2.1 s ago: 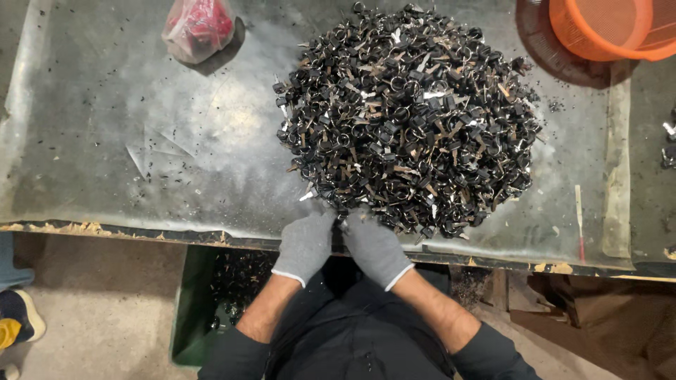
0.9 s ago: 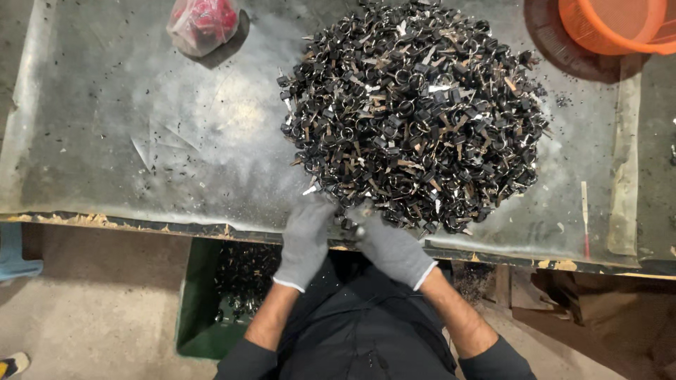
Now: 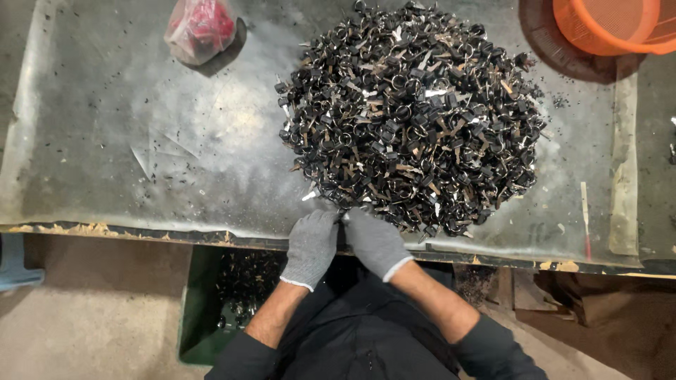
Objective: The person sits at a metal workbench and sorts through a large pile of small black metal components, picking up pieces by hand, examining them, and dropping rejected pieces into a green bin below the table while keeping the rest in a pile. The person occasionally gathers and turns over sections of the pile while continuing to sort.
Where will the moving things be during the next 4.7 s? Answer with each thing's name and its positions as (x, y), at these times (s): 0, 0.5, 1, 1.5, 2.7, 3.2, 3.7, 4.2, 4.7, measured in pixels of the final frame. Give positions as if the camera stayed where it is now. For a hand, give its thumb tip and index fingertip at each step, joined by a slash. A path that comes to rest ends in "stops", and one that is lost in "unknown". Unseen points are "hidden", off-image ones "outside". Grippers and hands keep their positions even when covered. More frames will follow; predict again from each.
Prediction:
small silver metal piece: (346, 216) (352, 209) (344, 228) (351, 223) (368, 229) (364, 209) (351, 222) (346, 219) hidden
black-headed keys on ring: hidden (338, 215) (339, 224) (345, 219) (340, 250) hidden hidden hidden hidden
left hand: (330, 228)/(335, 215) (334, 227)/(330, 214) (337, 233)/(330, 234) (336, 233)/(330, 231) (348, 257)/(347, 241) (338, 224)/(339, 213) (337, 222)/(333, 211) stops
right hand: (351, 229)/(357, 224) (346, 224)/(356, 218) (352, 236)/(352, 214) (353, 231)/(363, 220) (359, 249)/(359, 240) (355, 220)/(371, 205) (348, 230)/(357, 213) (358, 231)/(358, 219) (352, 225)/(356, 221)

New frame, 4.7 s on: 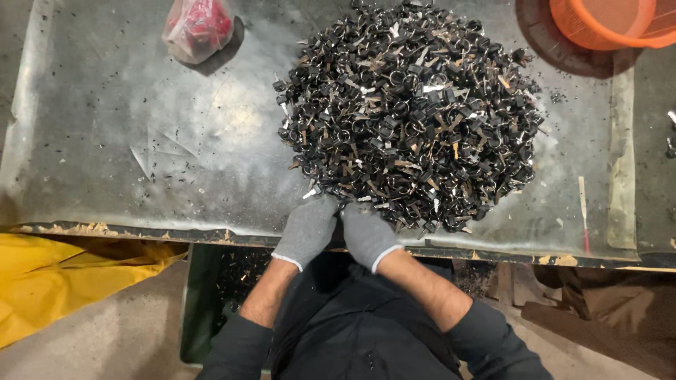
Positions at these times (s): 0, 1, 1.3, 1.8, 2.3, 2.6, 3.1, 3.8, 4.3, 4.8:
small silver metal piece: hidden hidden (354, 216) (350, 211) (348, 215) (350, 217) (353, 222) (347, 219) (342, 242) (353, 220)
left hand: (333, 218)/(334, 207) (332, 213)/(335, 209) (339, 220)/(335, 212) (335, 222)/(335, 215) (334, 223)/(337, 215) (331, 226)/(340, 207) (334, 226)/(330, 225) (335, 228)/(330, 231) (342, 218)/(357, 199) (335, 222)/(335, 204)
right hand: (351, 222)/(355, 219) (351, 221)/(357, 214) (356, 227)/(366, 215) (354, 222)/(364, 218) (352, 227)/(363, 213) (355, 229)/(358, 217) (359, 231)/(364, 217) (350, 228)/(359, 224) (346, 248)/(353, 235) (352, 230)/(363, 214)

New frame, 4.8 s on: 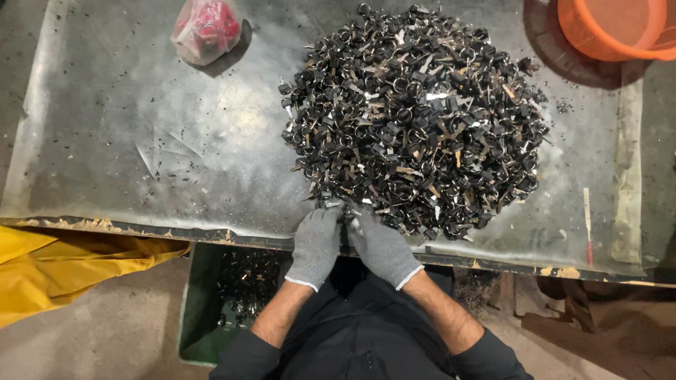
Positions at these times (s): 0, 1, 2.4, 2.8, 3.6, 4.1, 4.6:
left hand: (337, 225)/(338, 208) (335, 229)/(334, 220) (341, 199)/(326, 197) (334, 226)/(331, 217) (335, 232)/(329, 228) (334, 236)/(330, 232) (337, 238)/(336, 231)

